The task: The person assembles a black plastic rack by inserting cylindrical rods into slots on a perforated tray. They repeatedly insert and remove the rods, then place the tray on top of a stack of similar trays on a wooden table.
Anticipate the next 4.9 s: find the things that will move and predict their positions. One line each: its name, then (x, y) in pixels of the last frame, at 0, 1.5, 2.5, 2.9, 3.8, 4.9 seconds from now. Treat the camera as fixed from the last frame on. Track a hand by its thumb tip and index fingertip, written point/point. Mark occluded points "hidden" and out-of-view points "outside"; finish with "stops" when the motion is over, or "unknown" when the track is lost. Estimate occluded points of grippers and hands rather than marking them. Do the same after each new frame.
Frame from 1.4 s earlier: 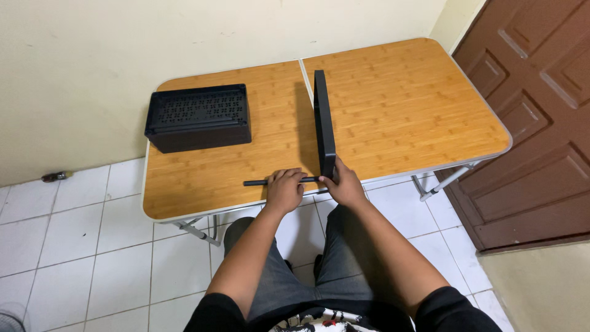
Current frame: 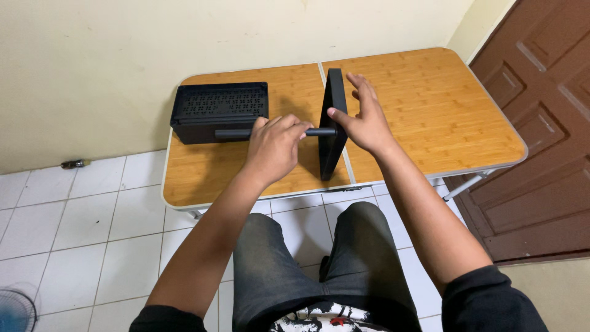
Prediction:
left hand: (296, 136)/(309, 129) (293, 132)/(300, 130) (295, 136)/(294, 132) (289, 134)/(294, 134) (297, 135)/(300, 135) (304, 133)/(309, 133)
right hand: (332, 112)/(349, 74) (326, 73)/(318, 64) (316, 76)/(306, 75) (322, 73)/(310, 73) (333, 74)/(321, 75) (335, 74)/(322, 75)

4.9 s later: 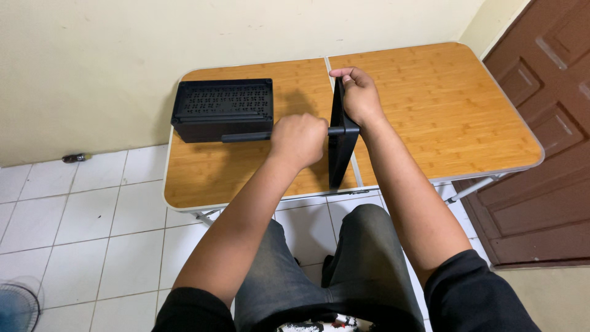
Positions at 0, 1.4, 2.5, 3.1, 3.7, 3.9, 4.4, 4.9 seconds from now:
left hand: (310, 140)/(315, 140) (317, 139)/(325, 122) (314, 141)/(320, 141) (323, 138)/(326, 126) (315, 138)/(322, 133) (317, 138)/(322, 134) (314, 144)/(319, 143) (323, 133)/(323, 131)

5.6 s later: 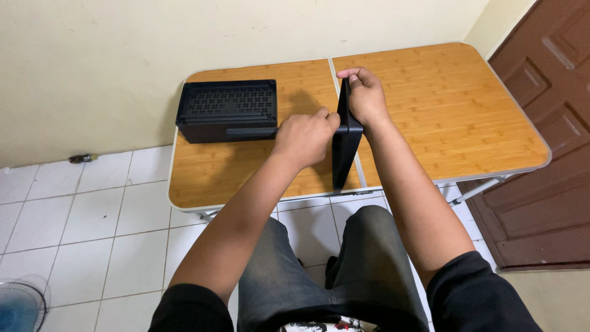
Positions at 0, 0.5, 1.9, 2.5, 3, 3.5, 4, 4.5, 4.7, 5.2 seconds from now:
left hand: (316, 138)/(324, 128) (315, 135)/(320, 136) (320, 141)/(324, 136) (320, 143)/(324, 142) (330, 137)/(333, 127) (328, 142)/(342, 122) (326, 130)/(328, 132) (324, 137)/(328, 138) (331, 137)/(331, 126) (322, 139)/(327, 130)

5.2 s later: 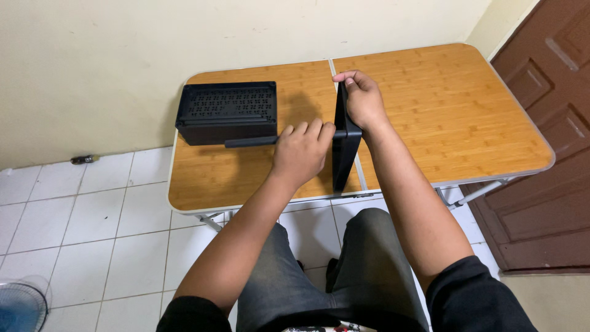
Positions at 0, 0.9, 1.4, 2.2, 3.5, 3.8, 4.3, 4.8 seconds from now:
left hand: (319, 141)/(324, 132) (317, 145)/(320, 145) (329, 147)/(337, 125) (324, 144)/(325, 142) (329, 142)/(329, 141) (328, 142)/(331, 137) (332, 141)/(332, 136) (328, 144)/(333, 143)

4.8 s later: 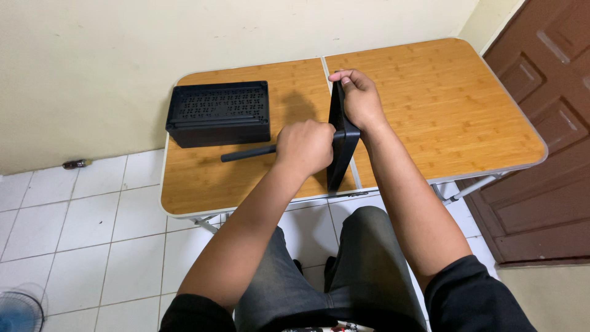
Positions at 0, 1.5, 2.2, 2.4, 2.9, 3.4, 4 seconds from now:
black perforated plastic tray: (343, 137) (346, 140) (356, 141) (358, 150) (349, 161) (349, 170) (343, 169)
black cylindrical rod: (280, 148) (281, 127) (277, 143) (284, 144) (296, 154) (289, 149) (281, 147)
left hand: (322, 146)/(327, 145) (339, 142)/(340, 130) (320, 141)/(327, 129) (324, 144)/(335, 132) (324, 150)/(331, 137) (315, 155)/(332, 147) (313, 153)/(318, 143)
right hand: (345, 77)/(331, 81) (341, 86)/(343, 83) (382, 102)/(387, 85) (391, 116)/(393, 99) (395, 147)/(397, 126) (394, 163)/(398, 143) (329, 123)/(322, 136)

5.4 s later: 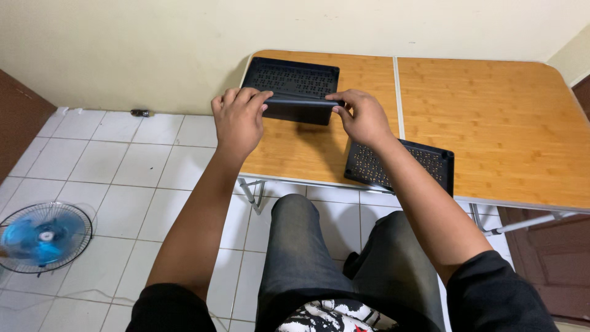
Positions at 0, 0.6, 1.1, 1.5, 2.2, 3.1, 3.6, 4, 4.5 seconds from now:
black perforated plastic tray: (400, 168) (400, 168) (400, 168) (400, 168) (400, 168) (400, 168) (392, 169) (389, 169) (388, 146)
black cylindrical rod: (286, 99) (278, 89) (284, 82) (283, 84) (285, 93) stops
left hand: (262, 105)/(269, 96) (257, 96)/(258, 87) (261, 85)/(264, 77) (261, 85)/(268, 78) (270, 84)/(265, 72) (339, 117)/(333, 104) (356, 156)/(341, 139) (349, 172)/(342, 152) (345, 153)/(340, 127)
right hand: (333, 109)/(328, 99) (316, 97)/(310, 88) (314, 89)/(309, 83) (313, 87)/(311, 85) (318, 87)/(319, 73) (429, 131)/(442, 122) (432, 171)/(456, 155) (432, 175)/(451, 161) (431, 153)/(449, 136)

